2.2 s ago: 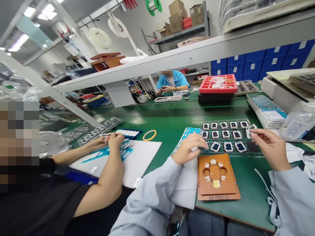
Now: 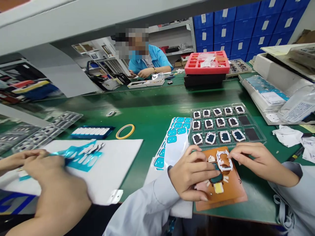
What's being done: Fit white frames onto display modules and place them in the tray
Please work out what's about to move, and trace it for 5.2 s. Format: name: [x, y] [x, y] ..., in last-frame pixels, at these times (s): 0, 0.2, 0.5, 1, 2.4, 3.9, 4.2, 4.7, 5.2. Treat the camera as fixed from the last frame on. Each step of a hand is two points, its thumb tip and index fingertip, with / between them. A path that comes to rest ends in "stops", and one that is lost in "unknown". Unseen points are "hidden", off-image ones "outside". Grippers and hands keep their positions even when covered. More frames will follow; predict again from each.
white plastic frame: [224, 160] [225, 160] [225, 162] [222, 165] [225, 175] [204, 156] [203, 156] [203, 136] [200, 130]
teal adhesive film piece: [216, 174] [216, 174] [216, 174] [213, 173] [224, 175] [205, 156] [204, 157] [204, 137] [201, 130]
white wiping cloth: [288, 136] [288, 136] [288, 136] [288, 136] [288, 136] hidden [280, 136] [277, 134] [284, 126]
left hand: [212, 204]/[223, 175] [212, 204]/[221, 178] [215, 206]/[220, 181] [211, 179]/[208, 168] [222, 187]/[225, 160] [199, 159]/[200, 145] [200, 158]/[199, 144] [196, 138]/[202, 125] [197, 126]/[200, 121]
right hand: [232, 153]/[231, 162] [230, 157]/[229, 160] [232, 169]/[226, 162] [229, 173]/[222, 166] [228, 188]/[217, 164] unknown

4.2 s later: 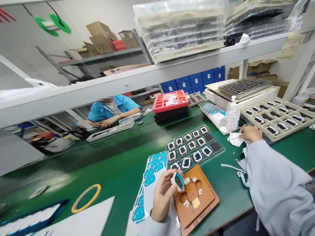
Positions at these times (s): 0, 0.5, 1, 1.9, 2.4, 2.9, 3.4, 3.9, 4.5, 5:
white plastic frame: [178, 181] [168, 164] [171, 159] [173, 161] [175, 161] [186, 172] [187, 173] [187, 171] [189, 171] [190, 172]
teal adhesive film piece: [180, 181] [169, 164] [172, 159] [174, 160] [176, 160] [188, 172] [188, 173] [189, 170] [191, 171] hidden
white wiping cloth: [236, 139] [226, 141] [226, 134] [230, 110] [218, 125] [188, 169] [187, 166] [186, 170] [187, 174] [187, 174]
left hand: [174, 183]/[174, 171] [161, 167]/[168, 155] [166, 157]/[170, 152] [169, 157]/[173, 152] [170, 161]/[176, 152] [183, 176]/[187, 160] [185, 176]/[190, 162] [184, 166]/[190, 158] [188, 166]/[194, 160] [190, 166]/[196, 160]
right hand: [239, 135]/[240, 134] [227, 131]/[230, 131] [225, 129]/[223, 125] [234, 100]/[236, 102] [222, 119]/[224, 119] [199, 159]/[197, 161] [198, 161]/[197, 162] [197, 160]/[195, 162] [196, 162]/[195, 166] [196, 162]/[196, 167]

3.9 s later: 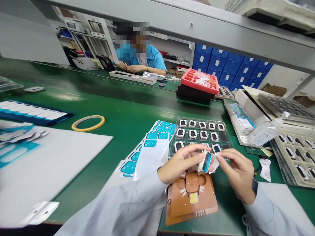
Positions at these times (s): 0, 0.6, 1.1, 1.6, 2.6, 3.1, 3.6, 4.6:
white plastic frame: [205, 162] [205, 164] [205, 165] [205, 164] [206, 163] [199, 151] [199, 152] [204, 167]
teal adhesive film piece: [207, 163] [207, 164] hidden hidden hidden [200, 151] [200, 151] [206, 167]
white wiping cloth: [214, 163] [210, 167] [209, 167] [208, 168] [209, 166] [223, 177] [225, 173] [216, 166]
left hand: [207, 156]/[211, 149] [210, 158]/[213, 154] [211, 159]/[214, 156] [212, 159]/[214, 160] [212, 157]/[214, 158] [199, 143]/[201, 147] [198, 143]/[200, 145] [208, 159]/[207, 158]
right hand: [218, 156]/[216, 158] [214, 158]/[211, 161] [213, 158]/[212, 162] [213, 158]/[212, 162] [213, 157]/[212, 162] [224, 165]/[227, 167] [227, 162]/[230, 164] [216, 160]/[215, 163]

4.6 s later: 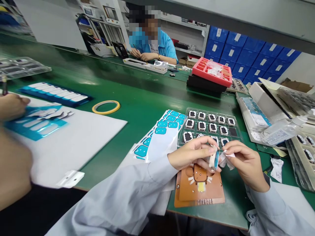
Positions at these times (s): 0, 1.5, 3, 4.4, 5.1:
white plastic frame: [215, 159] [221, 158] [207, 145] [238, 147] [238, 147]
teal adhesive film piece: [217, 159] hidden [206, 144] hidden hidden
white wiping cloth: [226, 159] [225, 158] [235, 171] stops
left hand: [220, 151]/[217, 151] [222, 168]/[223, 155] [206, 139]/[209, 136] [213, 130]/[211, 126] [155, 134]/[154, 129]
right hand: [227, 153]/[225, 156] [227, 154]/[231, 156] [239, 163]/[235, 164] [238, 148]/[237, 150] [227, 144]/[219, 145]

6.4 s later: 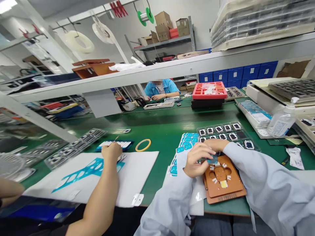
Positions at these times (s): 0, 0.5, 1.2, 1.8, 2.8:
white plastic frame: [214, 154] [227, 158] [226, 164] [220, 170] [223, 162]
teal adhesive film piece: [212, 159] [220, 174] [221, 174] [220, 172] [223, 163]
left hand: [211, 157]/[213, 159] [212, 172]/[222, 177] [212, 175]/[223, 177] [224, 185]/[217, 165] [218, 166]/[217, 167]

